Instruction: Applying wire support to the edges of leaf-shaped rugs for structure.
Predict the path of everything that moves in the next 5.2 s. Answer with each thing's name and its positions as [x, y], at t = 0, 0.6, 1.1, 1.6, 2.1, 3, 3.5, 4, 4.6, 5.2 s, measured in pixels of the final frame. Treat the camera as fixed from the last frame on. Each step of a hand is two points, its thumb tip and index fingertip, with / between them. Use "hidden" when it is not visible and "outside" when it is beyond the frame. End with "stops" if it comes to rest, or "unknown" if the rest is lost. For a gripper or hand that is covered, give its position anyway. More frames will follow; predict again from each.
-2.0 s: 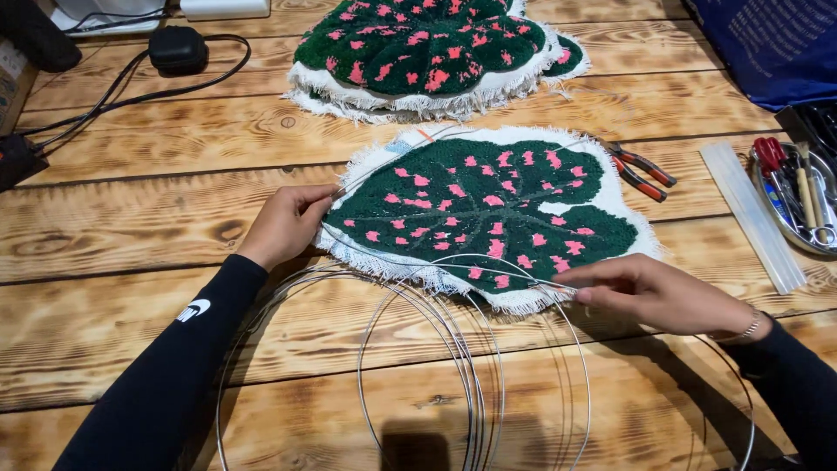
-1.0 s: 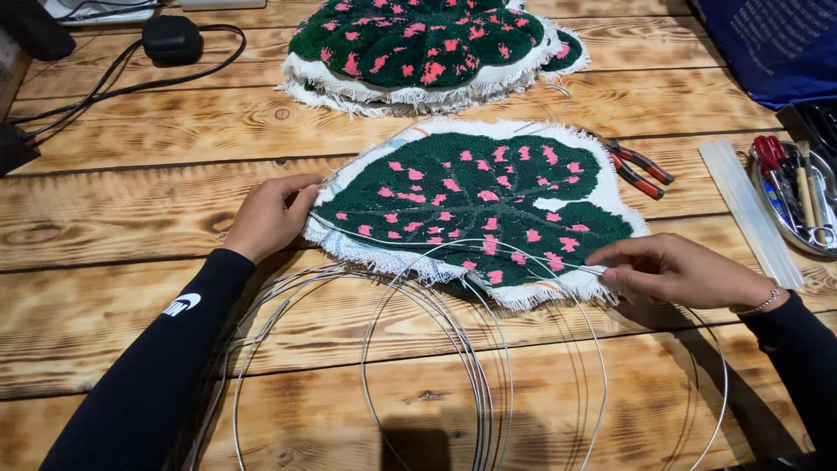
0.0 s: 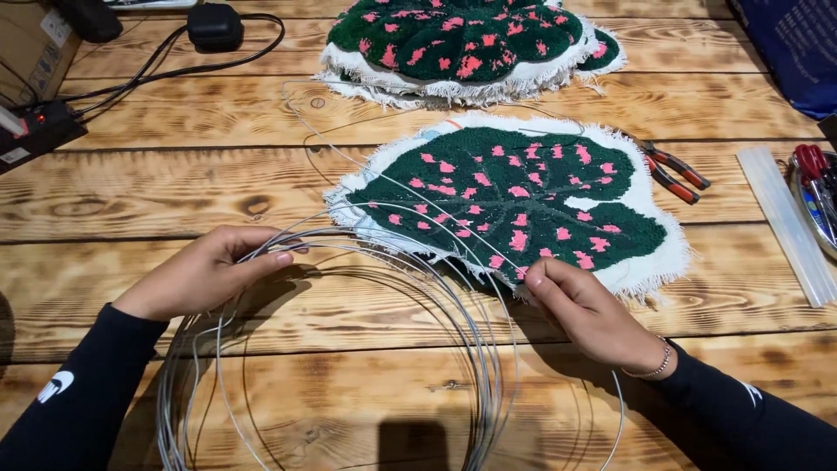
coil of silver wire: [330, 366] [303, 360] [227, 174] [176, 203] [112, 263] stops
bent length of silver wire: [418, 196] [397, 163] [711, 63] [719, 77] [522, 66] [639, 112] [562, 122] [551, 124] [492, 114] [556, 84]
left hand: [289, 261]/[304, 259] [229, 220]/[244, 267] [30, 113]/[63, 166] [21, 220]/[38, 233] [174, 155]/[161, 138] [404, 232]/[415, 248] [454, 216]/[464, 238] [451, 198]/[460, 218] [420, 167]/[429, 186] [390, 142]/[401, 160]
right hand: [532, 276]/[532, 301] [539, 294]/[512, 309] [686, 78]/[684, 121] [689, 112]/[672, 129] [507, 158]/[493, 163] [600, 129]/[580, 144] [528, 137]/[514, 156] [536, 127]/[549, 116] [472, 124]/[510, 118] [603, 94]/[622, 103]

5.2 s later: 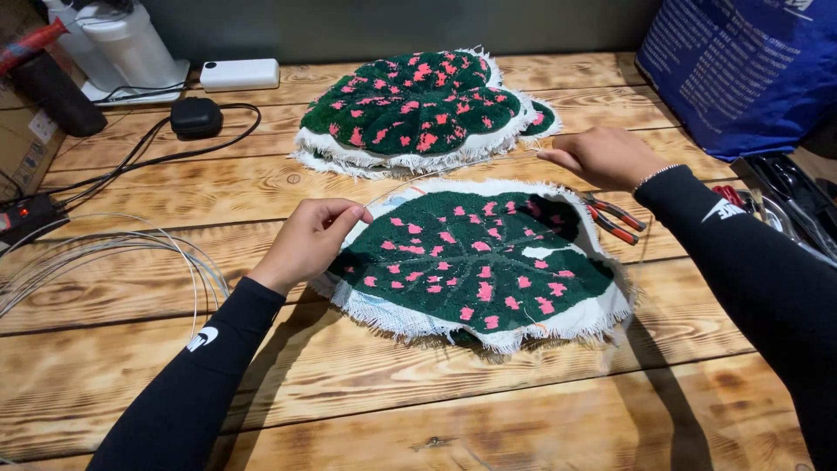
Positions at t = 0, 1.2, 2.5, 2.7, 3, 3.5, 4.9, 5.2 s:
green leaf-shaped rug with pink spots: [471, 259] [471, 259] [471, 259] [471, 259] [471, 259] [471, 259] [449, 318] [447, 315]
bent length of silver wire: [504, 154] [464, 187] [401, 155] [404, 148] [458, 192] [482, 221] [505, 244] [506, 266]
left hand: [362, 213]/[373, 227] [333, 218]/[345, 227] [297, 211]/[325, 223] [306, 223]/[324, 228] [306, 225]/[322, 211] [305, 221]/[318, 222] [327, 215]/[333, 215] [329, 203]/[330, 205]
right hand: [546, 158]/[564, 164] [495, 206]/[509, 220] [401, 147]/[404, 168] [388, 150]/[394, 135] [360, 331]/[342, 296] [492, 208]/[487, 196] [415, 202]/[398, 187] [498, 263]/[518, 247]

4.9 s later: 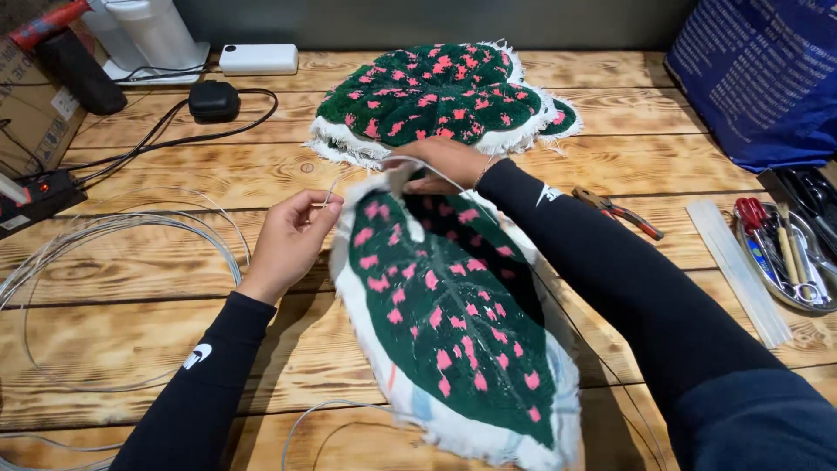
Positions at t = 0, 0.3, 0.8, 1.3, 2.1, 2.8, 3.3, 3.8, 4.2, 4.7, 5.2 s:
green leaf-shaped rug with pink spots: [451, 311] [449, 308] [520, 272] [505, 265] [519, 258] stops
bent length of silver wire: [510, 242] [511, 264] [581, 219] [608, 230] [603, 237] [593, 235] [596, 222] [587, 225] [594, 221] stops
left hand: [335, 206]/[341, 206] [338, 193]/[339, 195] [347, 196]/[347, 200] [312, 205]/[309, 174] [366, 180]/[356, 142] [446, 174]/[446, 170] [443, 179]/[440, 175] [448, 225]/[444, 206] [425, 253]/[433, 251] [444, 268]/[438, 262] [432, 265]/[426, 261]
right hand: [423, 196]/[407, 180] [502, 260]/[524, 244] [573, 230]/[553, 208] [637, 256]/[634, 245] [668, 267]/[655, 261] [630, 295]/[633, 277] [624, 294]/[608, 220] [623, 301]/[605, 231] [630, 290]/[619, 236] [634, 311]/[625, 239] [463, 347]/[457, 265]

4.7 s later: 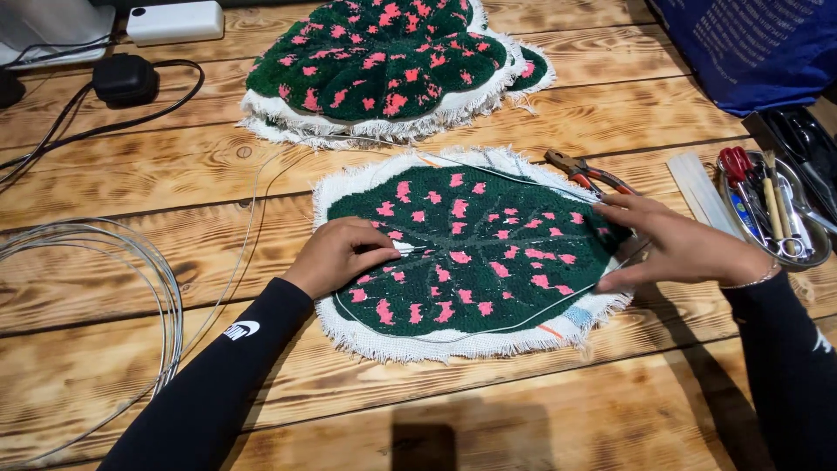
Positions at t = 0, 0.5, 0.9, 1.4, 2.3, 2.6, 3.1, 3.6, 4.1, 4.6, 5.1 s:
left hand: [395, 257]/[389, 250] [382, 254]/[375, 250] [345, 289]/[345, 266] [371, 266]/[365, 254] [346, 275]/[347, 265] [343, 278]/[350, 268] [345, 288]/[351, 265] [348, 293]/[362, 260] [365, 298]/[379, 260] [377, 269]/[390, 261] [376, 259]/[393, 261]
right hand: [605, 288]/[598, 207] [416, 348]/[408, 253] [417, 345]/[408, 254] [414, 352]/[411, 253] [424, 348]/[415, 259] [424, 349]/[413, 259] [424, 354]/[413, 257] [424, 349]/[414, 257] [429, 362]/[426, 233] [426, 351]/[412, 307] [388, 350]/[374, 320]

